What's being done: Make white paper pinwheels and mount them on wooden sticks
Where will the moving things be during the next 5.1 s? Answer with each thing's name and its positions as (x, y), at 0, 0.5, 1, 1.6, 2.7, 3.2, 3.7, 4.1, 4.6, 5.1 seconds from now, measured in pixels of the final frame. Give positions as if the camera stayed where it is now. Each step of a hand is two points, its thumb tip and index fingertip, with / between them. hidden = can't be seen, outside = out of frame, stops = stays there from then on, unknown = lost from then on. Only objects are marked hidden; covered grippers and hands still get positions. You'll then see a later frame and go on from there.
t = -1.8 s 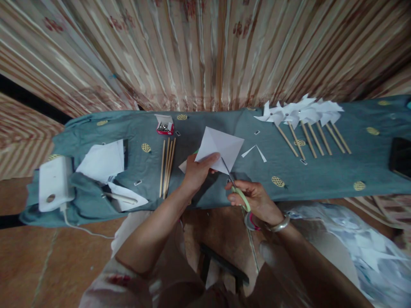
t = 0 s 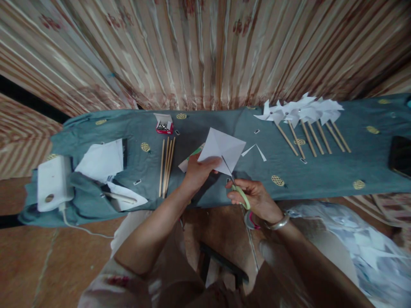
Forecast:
white paper square: (222, 151) (215, 143) (228, 156) (228, 162) (211, 136) (203, 133) (207, 137) stops
green-handled scissors: (235, 184) (239, 187) (268, 162) (258, 155) (239, 154) (228, 173) stops
left hand: (223, 160)/(217, 163) (215, 152)/(210, 152) (224, 164)/(221, 160) (229, 167)/(226, 165) (207, 142)/(206, 144) (199, 139)/(198, 142) (201, 142)/(201, 145) stops
right hand: (225, 198)/(227, 191) (232, 196)/(230, 194) (256, 167)/(252, 162) (239, 165)/(245, 157) (228, 157)/(226, 156) (222, 184)/(217, 179) (222, 183)/(216, 179) (221, 184)/(216, 178) stops

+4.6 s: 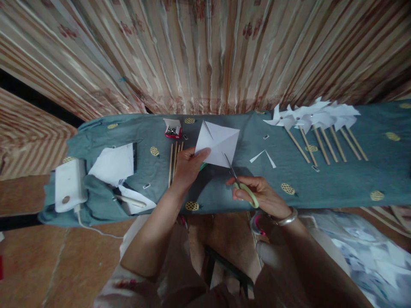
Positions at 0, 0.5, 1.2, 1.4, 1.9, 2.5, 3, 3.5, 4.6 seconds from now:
white paper square: (217, 144) (217, 144) (219, 147) (219, 147) (221, 148) (222, 150) (222, 150) (212, 143) (241, 175)
green-handled scissors: (238, 182) (238, 182) (239, 183) (238, 182) (239, 182) (239, 181) (239, 182) (245, 184) (271, 162)
left hand: (212, 150)/(210, 150) (211, 150)/(211, 151) (215, 152)/(212, 152) (215, 151)/(213, 153) (216, 154)/(216, 154) (218, 155)/(216, 157) (218, 154)/(216, 157) (209, 148)/(207, 150) (234, 176)/(230, 179)
right hand: (232, 194)/(226, 186) (232, 196)/(228, 188) (232, 196)/(229, 189) (231, 195)/(229, 189) (232, 195)/(229, 190) (232, 193)/(230, 189) (230, 196)/(230, 189) (238, 197)/(236, 194) (253, 172)/(256, 165)

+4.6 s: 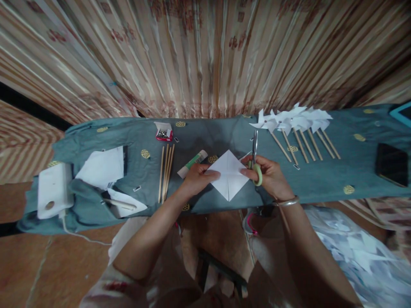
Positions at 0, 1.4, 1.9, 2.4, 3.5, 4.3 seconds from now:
white paper square: (229, 175) (215, 158) (207, 151) (200, 145) stops
green-handled scissors: (254, 162) (245, 161) (229, 172) (219, 190) (217, 188) (218, 187)
left hand: (222, 176)/(219, 179) (229, 171)/(224, 167) (209, 155)/(205, 157) (201, 149)/(199, 153) stops
right hand: (239, 171)/(242, 165) (228, 166)/(235, 161) (217, 178)/(219, 176) (209, 200)/(209, 195) stops

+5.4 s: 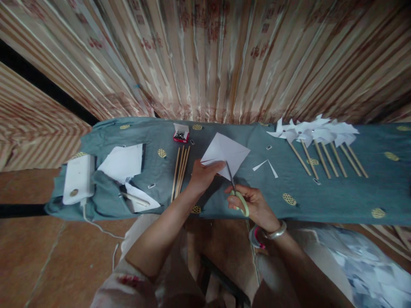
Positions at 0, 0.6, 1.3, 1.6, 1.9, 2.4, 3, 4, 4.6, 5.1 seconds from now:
white paper square: (225, 156) (225, 156) (225, 157) (225, 157) (225, 157) (225, 157) (220, 152) (253, 182) stops
green-handled scissors: (235, 191) (234, 192) (234, 192) (234, 191) (234, 192) (234, 192) (240, 196) (285, 173) (287, 172) (287, 171)
left hand: (228, 163)/(222, 165) (229, 164)/(224, 163) (229, 165)/(223, 164) (229, 166)/(223, 164) (229, 165)/(223, 163) (229, 166)/(223, 163) (224, 161)/(219, 159) (254, 188)/(246, 192) (245, 198)/(249, 191) (242, 200)/(243, 193)
right hand: (225, 199)/(227, 197) (227, 198)/(226, 197) (227, 197)/(227, 197) (227, 197)/(228, 198) (227, 198)/(228, 198) (227, 198)/(228, 198) (231, 205)/(232, 201) (281, 182)/(291, 173) (284, 181)/(294, 171) (287, 182)/(294, 173)

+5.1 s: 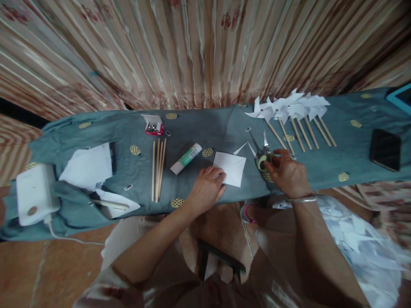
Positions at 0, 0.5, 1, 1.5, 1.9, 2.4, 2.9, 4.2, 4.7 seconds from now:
green and white glue stick: (186, 158) (186, 158) (186, 158) (186, 158) (186, 158) (189, 157) (219, 159) (255, 155) (252, 154)
white glue stick cap: (176, 168) (176, 168) (176, 168) (176, 168) (176, 168) (188, 170) (202, 172) (197, 156) (197, 157)
left hand: (225, 187)/(225, 180) (225, 187)/(226, 180) (225, 187)/(226, 180) (221, 187)/(220, 183) (216, 185)/(214, 187) (185, 165)/(185, 157) (213, 164)/(217, 163) (205, 162)/(204, 147) (231, 199)/(233, 177)
right hand: (265, 163)/(272, 153) (239, 163)/(247, 150) (232, 164)/(237, 148) (240, 160)/(238, 147) (247, 158)/(240, 147) (236, 152)/(236, 146) (215, 162)/(208, 162) (246, 152)/(247, 159) (234, 159)/(241, 164)

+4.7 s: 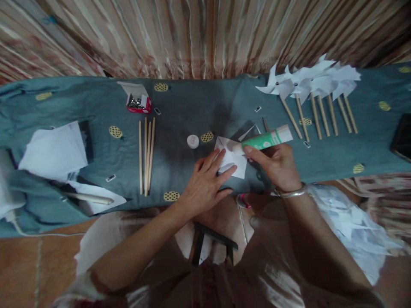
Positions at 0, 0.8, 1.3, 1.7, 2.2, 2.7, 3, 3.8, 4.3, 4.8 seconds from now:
green and white glue stick: (263, 141) (252, 142) (246, 140) (244, 140) (243, 143) (249, 142) (250, 140) (265, 133) (248, 140) (248, 140)
right hand: (240, 148)/(248, 153) (232, 152)/(248, 157) (228, 151)/(242, 152) (226, 152)/(241, 153) (226, 156)/(240, 155) (231, 155)/(245, 155) (231, 154)/(245, 154) (245, 139)/(249, 144) (229, 153)/(240, 154) (231, 153)/(244, 153)

